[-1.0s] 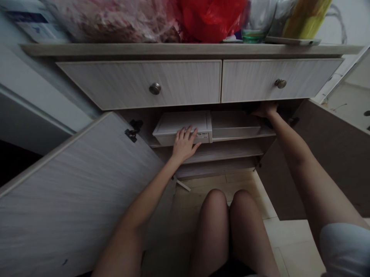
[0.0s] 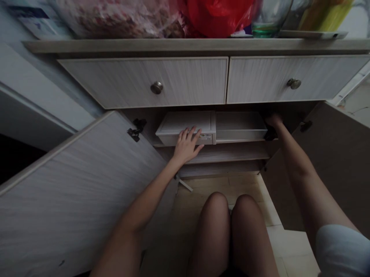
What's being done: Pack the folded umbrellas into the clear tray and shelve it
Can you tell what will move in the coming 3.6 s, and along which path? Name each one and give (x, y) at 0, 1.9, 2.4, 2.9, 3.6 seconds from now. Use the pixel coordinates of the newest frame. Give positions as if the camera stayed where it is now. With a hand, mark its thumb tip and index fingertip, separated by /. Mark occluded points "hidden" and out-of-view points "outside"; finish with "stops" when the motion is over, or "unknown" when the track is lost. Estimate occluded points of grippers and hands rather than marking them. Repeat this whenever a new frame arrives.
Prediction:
left cabinet door: (90, 202) (90, 202) (76, 209) (157, 178) (179, 147)
right cabinet door: (330, 162) (330, 162) hidden hidden (269, 147)
left hand: (203, 145)/(201, 130) (178, 152)/(167, 135) (46, 257)/(28, 220) (146, 223)/(147, 214) (221, 139)/(218, 140)
right hand: (258, 114)/(264, 111) (307, 145)/(312, 130) unknown

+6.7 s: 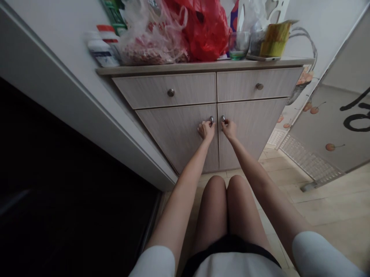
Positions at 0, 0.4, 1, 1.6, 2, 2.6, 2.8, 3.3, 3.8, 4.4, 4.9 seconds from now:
left cabinet door: (182, 136) (182, 140) (176, 149) (145, 171) (126, 175) (120, 171) stops
right cabinet door: (249, 132) (252, 135) (265, 141) (291, 152) (298, 149) (306, 145) stops
clear plastic tray: (230, 120) (230, 120) (230, 120) (230, 120) (230, 120) (230, 120) (230, 120) (230, 120) (231, 119) (234, 151) (227, 172)
left hand: (214, 123)/(212, 124) (211, 132)/(211, 133) (189, 162)/(190, 163) (128, 197)/(124, 201) (88, 210)/(79, 216) (157, 160)/(154, 154) (209, 127)/(210, 128) (216, 124)/(216, 126) (215, 121)/(215, 124) (210, 163)/(212, 163) (201, 191)/(206, 191)
right hand: (220, 119)/(221, 123) (227, 129)/(228, 130) (263, 153)/(261, 152) (316, 166)/(317, 169) unknown

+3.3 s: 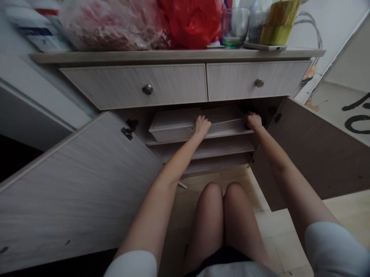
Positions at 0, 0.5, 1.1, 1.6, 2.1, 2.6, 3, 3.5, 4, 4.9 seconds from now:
clear plastic tray: (225, 122) (227, 120) (230, 161) (222, 185) stops
black patterned folded umbrella: (247, 118) (247, 118) (247, 118) (247, 118) (247, 118) (247, 118) (246, 114) (244, 117) (236, 127) (219, 175)
left hand: (209, 126)/(209, 128) (208, 123)/(208, 127) (201, 176)/(204, 176) (190, 211)/(197, 209) (189, 196)/(192, 187) (192, 190)/(195, 183) (191, 192)/(195, 187) (191, 191)/(194, 186) stops
right hand: (247, 119)/(245, 119) (251, 116)/(249, 117) (265, 172)/(262, 173) (258, 199)/(254, 200) (256, 199)/(251, 201) (252, 136)/(252, 134) (246, 125)/(248, 121) (245, 127)/(250, 120) (245, 137)/(248, 131) (236, 177)/(229, 172)

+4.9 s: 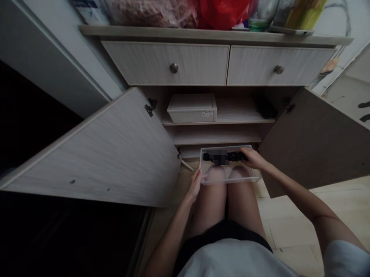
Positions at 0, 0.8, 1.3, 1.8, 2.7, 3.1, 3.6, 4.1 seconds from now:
dark folded umbrella: (262, 105) (262, 105) (261, 105) (255, 109) (228, 164) stops
right hand: (243, 159)/(237, 154) (257, 118)/(260, 114) (264, 113)/(264, 112) (258, 117)/(261, 114) (245, 166)/(239, 159) (243, 165)/(237, 160) (240, 164)/(236, 155) (265, 115)/(269, 111)

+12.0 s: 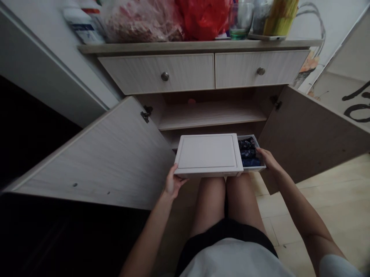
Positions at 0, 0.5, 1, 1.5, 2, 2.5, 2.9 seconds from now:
white plastic drawer housing: (208, 154) (215, 154) (219, 152) (215, 136) (214, 116) (213, 114) (213, 110)
left hand: (178, 165)/(183, 163) (186, 164)/(189, 163) (189, 163)/(193, 162) (194, 143)/(194, 143) (198, 121)/(198, 122) (206, 127)/(200, 117) (210, 126)/(205, 114)
right hand: (254, 148)/(252, 150) (245, 148)/(242, 151) unknown

